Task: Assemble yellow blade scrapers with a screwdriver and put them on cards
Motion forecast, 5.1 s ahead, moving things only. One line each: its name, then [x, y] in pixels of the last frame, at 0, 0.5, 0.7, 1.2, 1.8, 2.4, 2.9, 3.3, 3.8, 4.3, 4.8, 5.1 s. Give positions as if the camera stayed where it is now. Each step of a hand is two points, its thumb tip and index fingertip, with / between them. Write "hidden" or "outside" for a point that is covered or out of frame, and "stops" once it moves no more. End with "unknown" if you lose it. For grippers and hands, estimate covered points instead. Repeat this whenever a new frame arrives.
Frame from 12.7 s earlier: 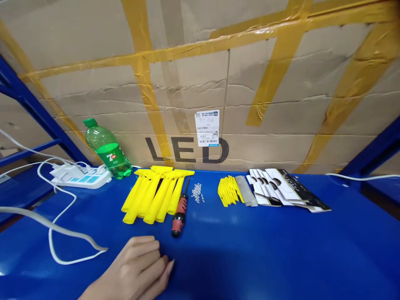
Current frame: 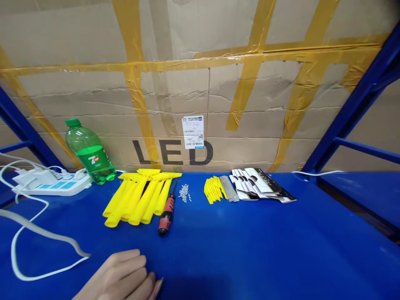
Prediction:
yellow scraper handle: [164, 193] [164, 193] [164, 193] [164, 193] [164, 193] [165, 193] [165, 192] [167, 187] [198, 186] [211, 195] [198, 190] [190, 189]

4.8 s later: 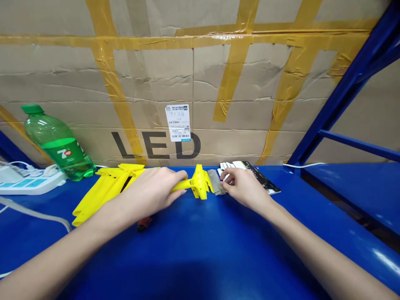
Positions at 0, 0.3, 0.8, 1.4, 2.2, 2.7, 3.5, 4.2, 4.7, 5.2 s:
yellow scraper handle: [180, 185] [171, 184] [168, 182] [172, 187] [173, 189] [174, 193] [174, 194] [174, 195] stops
silver scraper blade: hidden hidden hidden [215, 183] [209, 185] [202, 192] [213, 188] [204, 190] [201, 193] [202, 196]
left hand: [185, 188]/[184, 181] [179, 187]/[176, 181] [177, 186]/[172, 179] [180, 191]/[179, 183] [178, 193]/[183, 187] [179, 198]/[184, 190] [179, 198]/[183, 190] [180, 200]/[184, 194] [178, 202]/[183, 194] [179, 204]/[184, 196]
right hand: [224, 184]/[221, 182] [218, 183]/[218, 180] [216, 183]/[213, 177] [217, 182]/[214, 176] [206, 192]/[210, 191] [198, 204]/[204, 198] [206, 195]/[213, 197] [200, 200]/[207, 183] [198, 205]/[202, 179] [200, 203]/[197, 184]

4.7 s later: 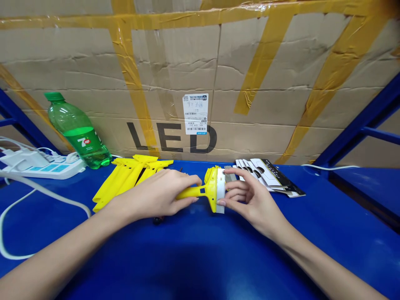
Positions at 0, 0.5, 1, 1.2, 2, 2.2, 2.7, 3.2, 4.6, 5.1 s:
yellow blade clamp plate: hidden hidden hidden hidden hidden hidden hidden hidden [254, 179] [242, 175]
right hand: [218, 203]/[221, 175] [219, 200]/[214, 181] [218, 199]/[213, 187] [217, 199]/[214, 186] [217, 199]/[215, 185] [218, 197]/[216, 183] [236, 179]/[234, 177] [229, 179]/[227, 172] [240, 186]/[240, 181] [241, 176]/[243, 164]

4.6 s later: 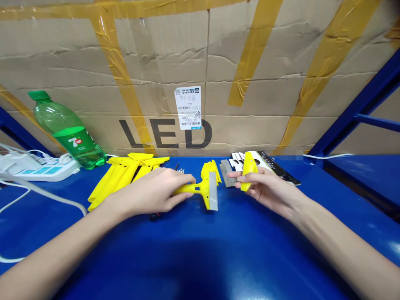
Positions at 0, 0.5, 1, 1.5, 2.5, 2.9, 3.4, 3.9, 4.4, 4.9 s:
silver scraper blade: [213, 191] [213, 190] [214, 196] [218, 189] [220, 188] [221, 191] [220, 190] [222, 191] stops
yellow blade clamp plate: [248, 171] [237, 167] [215, 186] [213, 189] [213, 188] [214, 191] [214, 189] [215, 190] stops
left hand: [192, 194]/[195, 187] [191, 193]/[195, 186] [191, 194]/[195, 187] [192, 192]/[196, 185] [191, 194]/[208, 188] stops
right hand: [234, 178]/[234, 174] [235, 169]/[238, 156] [215, 187]/[221, 180] [210, 189]/[215, 182] [215, 184]/[216, 181] [217, 190]/[219, 181] [218, 185]/[220, 181] [219, 185]/[222, 181] [219, 187]/[222, 183] [221, 189]/[225, 181]

